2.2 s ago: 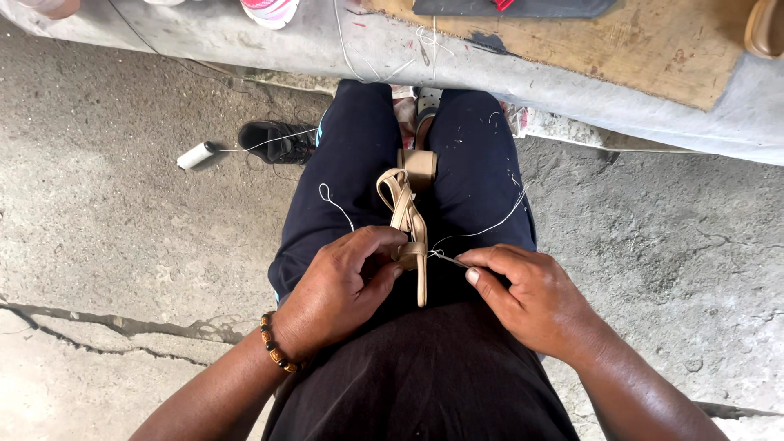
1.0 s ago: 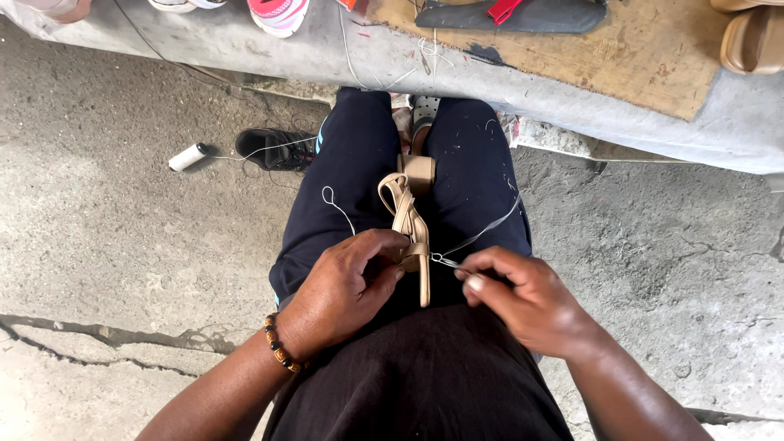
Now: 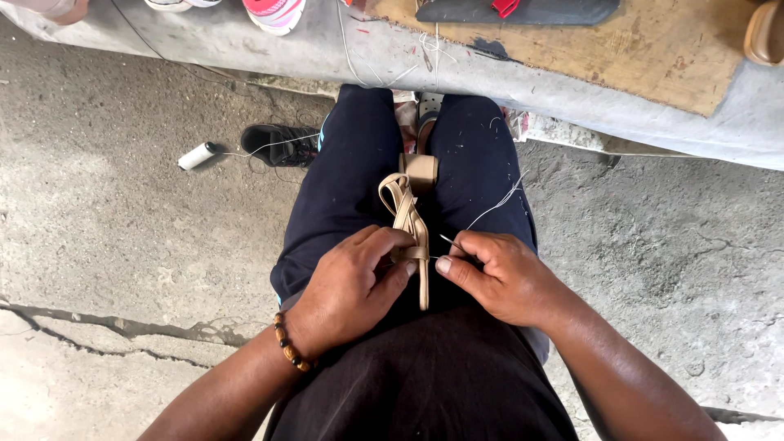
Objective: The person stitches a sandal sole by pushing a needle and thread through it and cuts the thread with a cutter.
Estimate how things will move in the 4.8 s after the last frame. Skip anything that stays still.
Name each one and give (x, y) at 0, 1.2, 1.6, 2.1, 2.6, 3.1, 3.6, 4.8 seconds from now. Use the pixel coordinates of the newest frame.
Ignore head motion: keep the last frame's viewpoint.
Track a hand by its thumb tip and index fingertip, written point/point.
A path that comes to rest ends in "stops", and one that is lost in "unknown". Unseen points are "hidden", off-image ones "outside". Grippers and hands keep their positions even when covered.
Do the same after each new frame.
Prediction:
beige block-heel strappy sandal: (414, 227) (434, 213) (436, 217) (441, 215) (445, 206) (444, 204) (409, 224) (402, 223)
wooden-handled stitching needle: (458, 246) (502, 228) (496, 225) (514, 232) (541, 239) (536, 245) (500, 244) (446, 270)
white stitching thread: (470, 227) (480, 207) (473, 210) (483, 202) (494, 189) (492, 191) (464, 254) (465, 225)
left hand: (408, 266)/(414, 241) (451, 239)/(467, 199) (431, 277)/(431, 255) (445, 277)/(456, 237) (475, 304)/(500, 274) (475, 275)/(484, 242) (407, 277)/(406, 268) (397, 271)/(397, 257)
right hand: (440, 258)/(455, 275) (473, 252)/(481, 245) (464, 258)/(473, 246) (487, 253)/(492, 252) (512, 245)/(511, 253) (510, 252)/(510, 262) (472, 269)/(477, 247) (466, 286)/(437, 260)

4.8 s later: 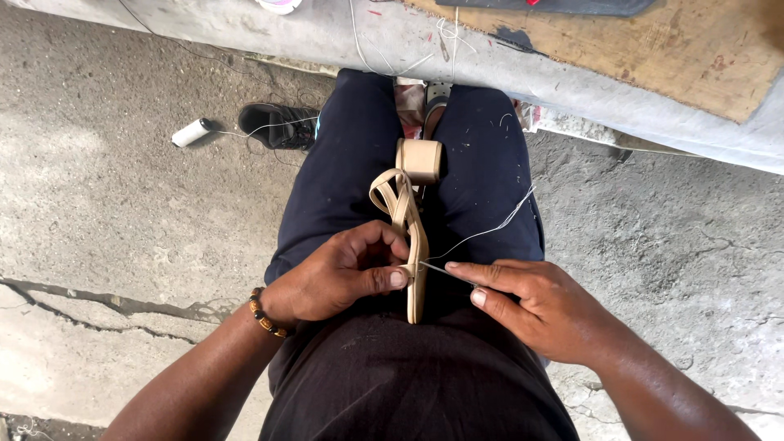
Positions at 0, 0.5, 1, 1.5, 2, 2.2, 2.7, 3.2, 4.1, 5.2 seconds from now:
beige block-heel strappy sandal: (412, 227) (414, 220) (412, 222) (411, 226) (399, 241) (400, 237) (411, 225) (416, 226) stops
wooden-handled stitching needle: (456, 277) (453, 268) (456, 263) (459, 259) (458, 261) (457, 263) (430, 257) (442, 259) (458, 270) (452, 270)
white stitching thread: (478, 233) (478, 233) (478, 233) (493, 230) (481, 244) (483, 240) (409, 266) (467, 236) (473, 240) (475, 235)
left hand: (404, 278)/(405, 261) (427, 284)/(414, 264) (417, 272)/(417, 244) (395, 272)/(388, 263) (375, 338)/(379, 329) (370, 331)/(377, 326) (399, 267)/(404, 258) (401, 276)/(411, 266) (398, 304)/(358, 320) (397, 269)/(416, 238)
right hand: (476, 295)/(446, 265) (488, 282)/(445, 261) (481, 275)/(448, 256) (478, 274)/(452, 255) (469, 272)/(443, 254) (466, 269)/(438, 251) (438, 267)/(431, 267) (443, 268)/(471, 274) (469, 283)/(456, 278) (463, 274)/(445, 266)

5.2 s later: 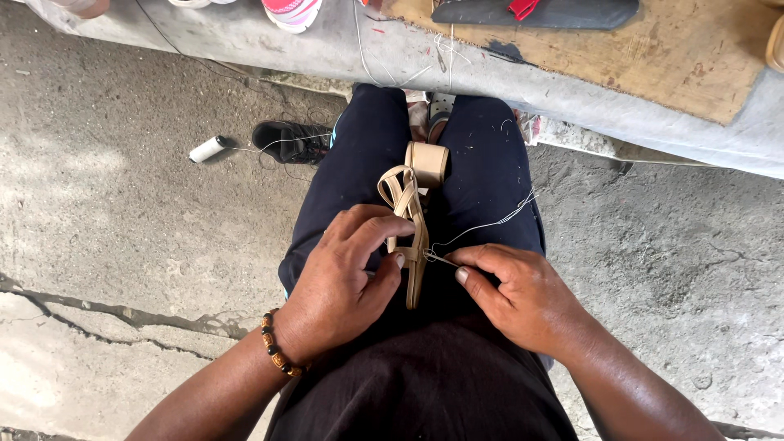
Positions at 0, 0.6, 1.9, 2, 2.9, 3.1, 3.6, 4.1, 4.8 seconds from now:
beige block-heel strappy sandal: (414, 222) (413, 195) (408, 194) (409, 194) (409, 194) (409, 193) (410, 193) (413, 221) (414, 220)
wooden-handled stitching needle: (450, 262) (485, 266) (521, 271) (541, 257) (463, 258) (463, 260) (460, 249) (532, 262) (456, 252)
white stitching thread: (472, 230) (462, 265) (445, 250) (443, 254) (444, 253) (444, 254) (444, 251) (460, 255) (442, 249)
left hand: (396, 258)/(414, 227) (445, 266)/(446, 264) (434, 253)/(432, 256) (433, 254)/(434, 257) (435, 255)/(432, 255) (432, 254)/(433, 254) (431, 257)/(432, 254) (399, 266)/(380, 248) (382, 263)/(389, 257)
right hand: (460, 266)/(443, 259) (467, 290)/(465, 289) (525, 268)/(499, 270) (520, 260)/(506, 246) (474, 269)/(466, 257) (472, 263)/(459, 255) (450, 255)/(448, 244) (528, 267)/(526, 298) (427, 281)/(453, 257)

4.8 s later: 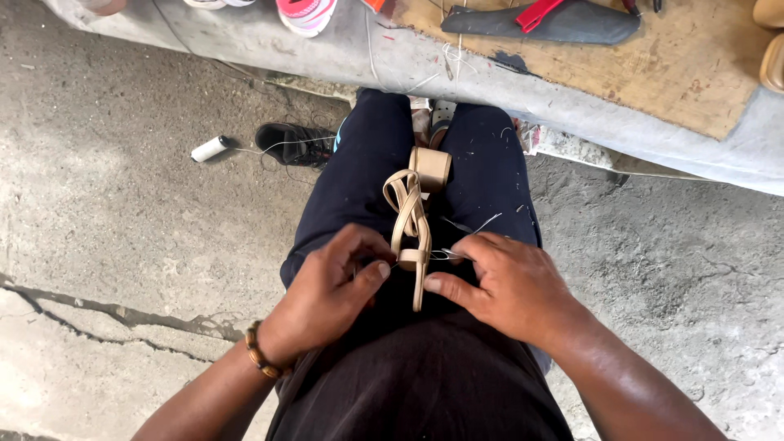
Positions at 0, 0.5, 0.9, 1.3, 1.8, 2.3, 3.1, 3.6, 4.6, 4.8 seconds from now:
beige block-heel strappy sandal: (416, 224) (417, 224) (415, 219) (414, 224) (444, 210) (442, 214) (448, 207) stops
wooden-handled stitching needle: (457, 256) (477, 244) (471, 239) (556, 206) (580, 92) (542, 5) (598, 323) hidden hidden hidden
red box cutter: (540, 12) (540, 12) (540, 12) (540, 12) (540, 12) outside (573, 275) (539, 286) (504, 246) (502, 243)
white stitching thread: (443, 254) (440, 254) (432, 252) (446, 244) (502, 221) (483, 218) (483, 218) (479, 220) (457, 230) (456, 231)
left hand: (385, 265)/(391, 260) (370, 273)/(338, 298) (336, 291)/(302, 318) (327, 261)/(323, 235) (467, 227)/(460, 210) (455, 239)/(444, 225) (469, 243)/(463, 236) (455, 239)/(458, 232) (454, 224)/(465, 217) (456, 223)/(466, 218)
right hand: (428, 284)/(454, 261) (422, 288)/(482, 269) (420, 287)/(480, 262) (505, 216)/(509, 186) (533, 88)/(540, 78) (523, 6)/(543, 7) (590, 290)/(570, 272) (554, 292)/(543, 256) (514, 275)/(502, 243) (513, 273)/(502, 244)

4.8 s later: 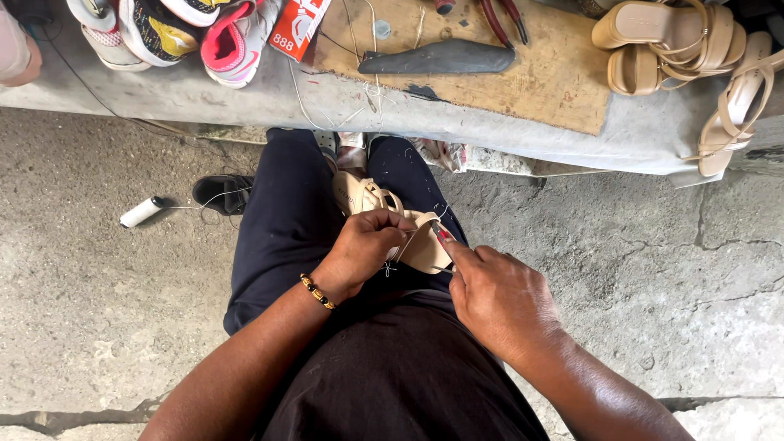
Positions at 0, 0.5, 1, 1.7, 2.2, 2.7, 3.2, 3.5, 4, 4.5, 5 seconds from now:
beige block-heel strappy sandal: (394, 220) (395, 221) (395, 223) (405, 238) (372, 208) (378, 206) (390, 211) (380, 211) stops
wooden-handled stitching needle: hidden hidden hidden (505, 277) (493, 266) (483, 256) stops
red box cutter: (445, 238) (443, 237) (447, 238) (498, 263) (502, 245) (470, 246) (465, 250) (459, 244) stops
white stitching thread: (407, 243) (407, 243) (407, 247) (434, 230) (442, 185) (401, 235) (403, 242) (401, 193) (405, 194) (407, 193) (403, 235)
left hand: (405, 235)/(414, 230) (405, 234)/(415, 227) (408, 229)/(420, 223) (409, 235)/(410, 229) (396, 201)/(401, 196) (408, 201)/(410, 199) (418, 198)/(421, 191) (383, 175)/(400, 161) (387, 174)/(385, 176) (391, 177)/(394, 177) (418, 187)/(421, 183)
right hand: (461, 267)/(448, 245) (460, 274)/(449, 247) (459, 275)/(448, 249) (501, 290)/(496, 246) (499, 253)/(495, 221) (472, 262)/(466, 235) (467, 268)/(461, 242) (465, 266)/(458, 239) stops

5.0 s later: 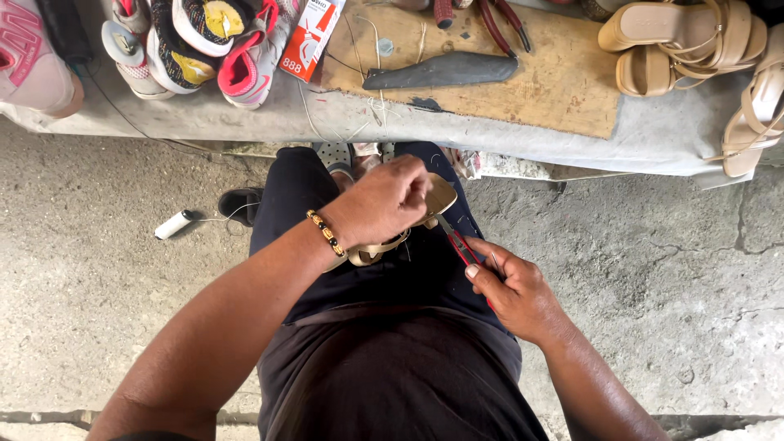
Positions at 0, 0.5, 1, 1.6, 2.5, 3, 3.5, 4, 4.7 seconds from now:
beige block-heel strappy sandal: (387, 224) (389, 219) (396, 216) (395, 218) (378, 214) (378, 214) (370, 215) (413, 157) (482, 154)
wooden-handled stitching needle: (494, 267) (494, 268) (481, 259) (488, 269) (504, 86) (541, 86) (415, 203) (500, 179) (527, 244)
red box cutter: (466, 252) (465, 251) (449, 242) (454, 247) (500, 69) (529, 73) stops
white stitching thread: (407, 245) (408, 250) (411, 243) (410, 243) (370, 165) (345, 169) (342, 184) (378, 199) (307, 174)
left hand: (420, 197)/(423, 194) (406, 201)/(426, 182) (421, 199)/(420, 211) (421, 201)/(416, 214) (358, 161)/(365, 154) (347, 170)/(349, 159) (333, 170)/(343, 159) (394, 208)/(392, 175) (187, 170)/(223, 181)
right hand: (469, 270)/(467, 245) (469, 271)/(467, 246) (454, 256)/(449, 230) (469, 272)/(462, 244) (493, 90)/(496, 60) (533, 87)/(539, 66) (408, 219)/(396, 171) (450, 190)/(459, 157) (500, 203)/(476, 206)

